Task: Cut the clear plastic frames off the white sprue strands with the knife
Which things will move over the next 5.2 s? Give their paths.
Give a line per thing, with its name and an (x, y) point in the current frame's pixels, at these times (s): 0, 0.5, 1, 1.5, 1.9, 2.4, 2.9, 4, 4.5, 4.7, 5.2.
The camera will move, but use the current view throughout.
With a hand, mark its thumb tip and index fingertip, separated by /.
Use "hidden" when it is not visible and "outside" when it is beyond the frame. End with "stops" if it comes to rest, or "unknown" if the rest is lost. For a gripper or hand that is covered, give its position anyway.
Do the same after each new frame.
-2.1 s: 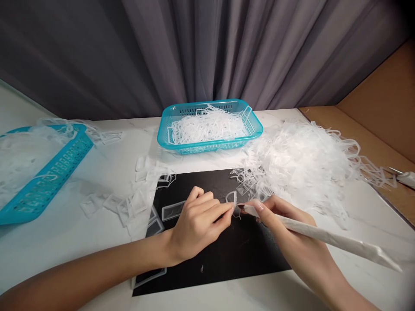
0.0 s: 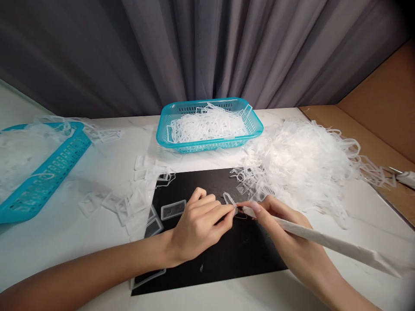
craft knife with white wrapped handle: (311, 236) (316, 246) (318, 237) (299, 258) (295, 259) (314, 225) (318, 208) (324, 238) (323, 236) (323, 234) (323, 231)
clear rectangular plastic frame: (230, 202) (231, 208) (235, 215) (232, 210) (233, 207) (248, 214) (233, 189) (231, 213) (233, 218) stops
left hand: (231, 208)/(234, 215) (232, 211)/(236, 219) (235, 213)/(237, 213) (233, 207)/(233, 220) (232, 210)/(236, 221) (246, 236)/(242, 242) (220, 188)/(215, 198) (235, 209)/(239, 220) stops
right hand: (253, 204)/(267, 229) (252, 206)/(249, 224) (258, 201)/(259, 225) (250, 214)/(246, 227) (250, 211)/(250, 227) (271, 185)/(267, 187) (278, 179)/(284, 194) (261, 213)/(256, 227) (260, 214)/(257, 229) (259, 213)/(262, 231) (257, 213)/(252, 225)

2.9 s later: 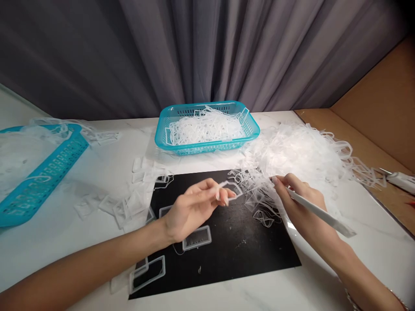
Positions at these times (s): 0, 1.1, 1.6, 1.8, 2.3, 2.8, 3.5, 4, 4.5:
craft knife with white wrapped handle: (313, 208) (317, 236) (316, 235) (316, 233) (316, 230) (316, 226) (307, 245) (295, 257) (303, 221)
clear rectangular plastic frame: (230, 190) (229, 214) (231, 219) (231, 219) (231, 218) (231, 218) (228, 214) (224, 215) (224, 203)
left hand: (218, 190)/(214, 199) (233, 210)/(236, 221) (232, 212)/(236, 224) (233, 211)/(237, 223) (233, 211)/(236, 223) (234, 211)/(237, 222) (233, 205)/(236, 215) (234, 207)/(235, 214) (226, 195)/(228, 204)
right hand: (274, 180)/(280, 195) (258, 214)/(253, 227) (257, 215)/(254, 229) (256, 214)/(259, 231) (254, 213)/(249, 225) (252, 209)/(250, 222) (246, 206)/(246, 222) (241, 206)/(237, 216) (254, 197)/(254, 217)

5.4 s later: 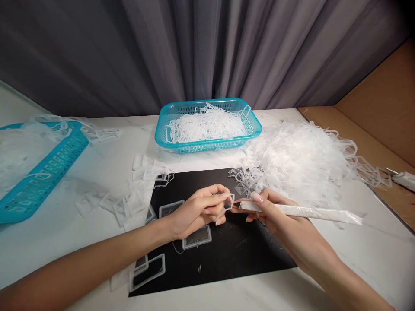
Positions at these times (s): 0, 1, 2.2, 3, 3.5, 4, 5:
craft knife with white wrapped handle: (297, 211) (302, 236) (303, 220) (301, 218) (302, 225) (305, 248) (300, 209)
left hand: (227, 194)/(231, 203) (229, 194)/(230, 196) (230, 209)/(232, 219) (229, 210)/(232, 222) (233, 211)/(235, 223) (234, 211)/(234, 224) (232, 214)/(234, 222)
right hand: (255, 195)/(259, 216) (247, 202)/(246, 218) (252, 198)/(256, 220) (251, 196)/(258, 221) (249, 200)/(253, 223) (247, 206)/(240, 214) (256, 194)/(266, 220)

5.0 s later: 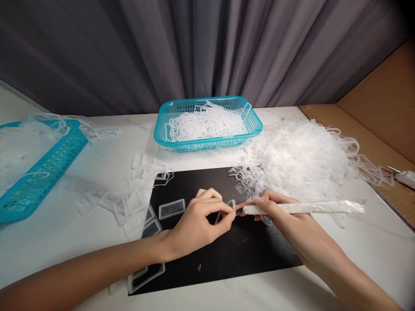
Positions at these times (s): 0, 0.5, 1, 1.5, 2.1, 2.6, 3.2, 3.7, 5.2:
craft knife with white wrapped handle: (302, 208) (302, 212) (307, 243) (287, 256) (300, 240) (323, 213) (333, 210) (329, 222) (258, 262)
clear rectangular plastic frame: (226, 211) (225, 210) (229, 209) (231, 210) (231, 223) (239, 221) (237, 215) (235, 217) (230, 231)
left hand: (231, 213)/(234, 221) (231, 213)/(233, 222) (234, 214)/(235, 226) (235, 217)/(236, 230) (236, 230)/(241, 240) (239, 233)/(245, 241) (238, 239)/(242, 242) (236, 247)/(237, 253) (216, 272)/(235, 270)
right hand: (257, 193)/(267, 219) (254, 195)/(263, 220) (249, 204)/(246, 222) (247, 209)/(238, 217) (256, 194)/(248, 196) (266, 185)/(275, 206) (273, 183)/(273, 201) (262, 209)/(270, 230) (245, 278)/(250, 268)

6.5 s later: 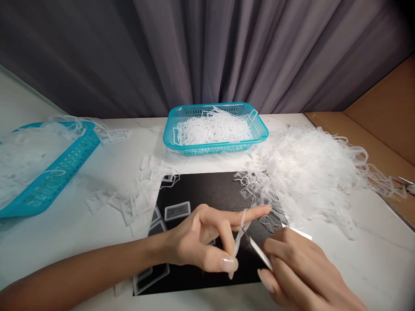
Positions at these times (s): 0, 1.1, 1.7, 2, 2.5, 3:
craft knife with white wrapped handle: (268, 264) (310, 253) (334, 237) (323, 258) (334, 229) (329, 198)
clear rectangular plastic frame: (241, 232) (249, 228) (233, 222) (230, 224) hidden hidden
left hand: (231, 268)/(229, 286) (248, 244)/(244, 253) (233, 202)/(237, 219) (233, 201)/(238, 218) (225, 159)/(227, 168) (203, 126)/(194, 129)
right hand: (263, 257)/(264, 278) (303, 252)/(292, 255) (288, 208)/(280, 224) (269, 229)/(263, 239) (277, 200)/(273, 220) (285, 191)/(296, 203)

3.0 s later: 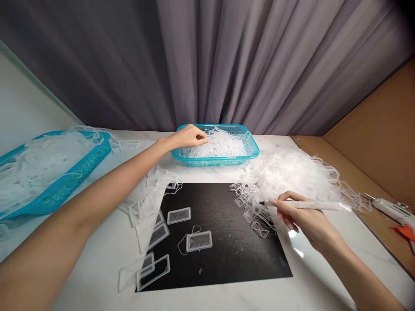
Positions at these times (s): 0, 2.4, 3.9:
craft knife with white wrapped handle: (305, 205) hidden (272, 209)
clear rectangular plastic frame: (199, 241) (198, 256) (253, 235)
left hand: (208, 143)/(200, 145) (198, 252)/(196, 257) (239, 238)/(244, 250)

